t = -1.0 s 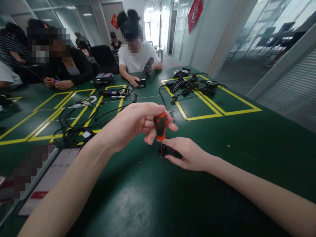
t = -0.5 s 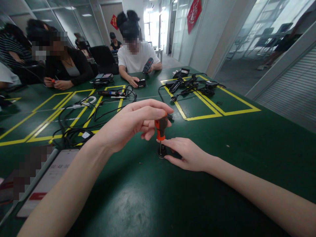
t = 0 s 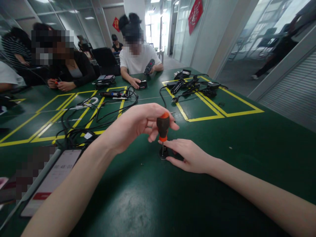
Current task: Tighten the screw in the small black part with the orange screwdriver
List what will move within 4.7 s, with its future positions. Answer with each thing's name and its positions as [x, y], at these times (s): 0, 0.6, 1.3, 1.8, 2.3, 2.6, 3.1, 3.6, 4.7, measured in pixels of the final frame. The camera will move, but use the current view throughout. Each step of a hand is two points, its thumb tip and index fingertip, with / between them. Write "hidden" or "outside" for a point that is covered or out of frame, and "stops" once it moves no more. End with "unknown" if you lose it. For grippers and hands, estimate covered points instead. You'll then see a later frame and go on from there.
left hand: [171, 111]/[173, 123] [171, 110]/[176, 124] [166, 107]/[171, 119] [169, 111]/[172, 123] [173, 115]/[175, 116] [165, 106]/[175, 123] [173, 122]/[177, 123] [171, 116]/[177, 119] [182, 116]/[166, 122]

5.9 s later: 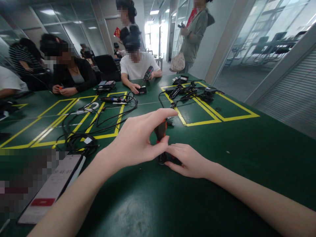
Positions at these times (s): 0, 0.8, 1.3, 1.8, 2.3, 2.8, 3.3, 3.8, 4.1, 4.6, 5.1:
left hand: [164, 136]/[175, 118] [165, 138]/[162, 137] [167, 135]/[162, 135] [160, 135]/[165, 127] [168, 134]/[165, 130] [162, 135]/[166, 127] [168, 137]/[168, 131] [167, 136]/[166, 132] [164, 139]/[175, 128] [164, 141]/[180, 125] [165, 140]/[173, 129]

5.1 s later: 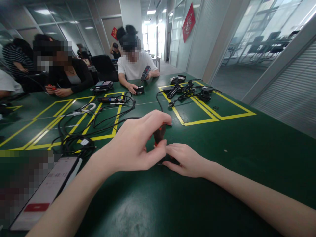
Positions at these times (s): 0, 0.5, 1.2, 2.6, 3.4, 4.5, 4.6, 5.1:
orange and black screwdriver: [159, 135] [157, 135] [157, 134] [159, 137] [157, 139] [163, 134] [161, 144] [152, 141]
left hand: [162, 141]/[169, 129] [161, 137]/[167, 128] [161, 138]/[165, 127] [167, 135]/[171, 124] [160, 139]/[167, 135] [178, 142]/[175, 141] [172, 129]/[171, 137] [162, 131]/[162, 136]
right hand: [163, 162]/[154, 150] [163, 162]/[154, 150] [162, 162]/[153, 150] [163, 162]/[155, 151] [163, 162]/[153, 150] [164, 163]/[157, 157] [164, 163]/[157, 157] [161, 166]/[149, 155]

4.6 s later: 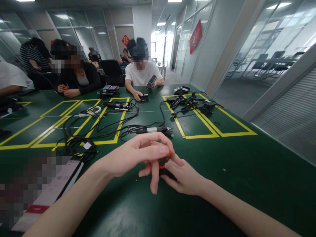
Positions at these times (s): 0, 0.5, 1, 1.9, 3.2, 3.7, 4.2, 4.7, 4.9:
orange and black screwdriver: [164, 160] [155, 156] [155, 154] [154, 153] [160, 151] [159, 154] stops
small black part: [166, 173] [162, 173] [158, 171] [159, 170] [164, 172] stops
left hand: [176, 148]/[173, 154] [166, 149]/[165, 150] [161, 146]/[166, 141] [157, 139]/[158, 145] [162, 135]/[169, 147] [165, 145]/[167, 144] [165, 149]/[168, 143] [163, 143]/[168, 140] [165, 148]/[169, 144]
right hand: [163, 174]/[157, 167] [161, 177]/[150, 164] [155, 176]/[147, 161] [154, 176]/[152, 167] [160, 175]/[157, 169] stops

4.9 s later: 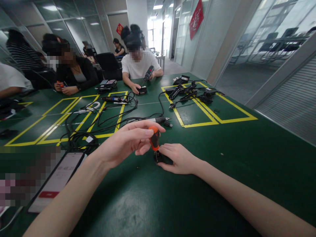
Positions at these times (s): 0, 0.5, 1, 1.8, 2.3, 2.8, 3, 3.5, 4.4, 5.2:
left hand: [158, 135]/[163, 131] [156, 134]/[162, 125] [156, 131]/[160, 126] [156, 131]/[160, 131] [158, 135]/[161, 127] [157, 132]/[163, 129] [158, 130]/[162, 129] [156, 131]/[164, 121] [156, 132]/[159, 132] [156, 130]/[156, 128]

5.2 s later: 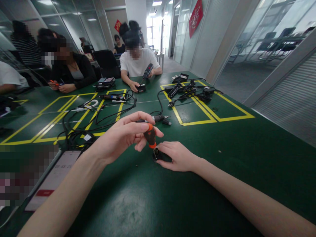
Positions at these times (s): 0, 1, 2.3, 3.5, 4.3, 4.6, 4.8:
left hand: [155, 127]/[154, 125] [154, 125]/[160, 128] [157, 129]/[158, 130] [154, 128]/[158, 125] [151, 120]/[160, 124] [153, 127]/[159, 122] [152, 123]/[161, 124]
right hand: [157, 161]/[154, 154] [156, 160]/[155, 153] [155, 164]/[164, 158] stops

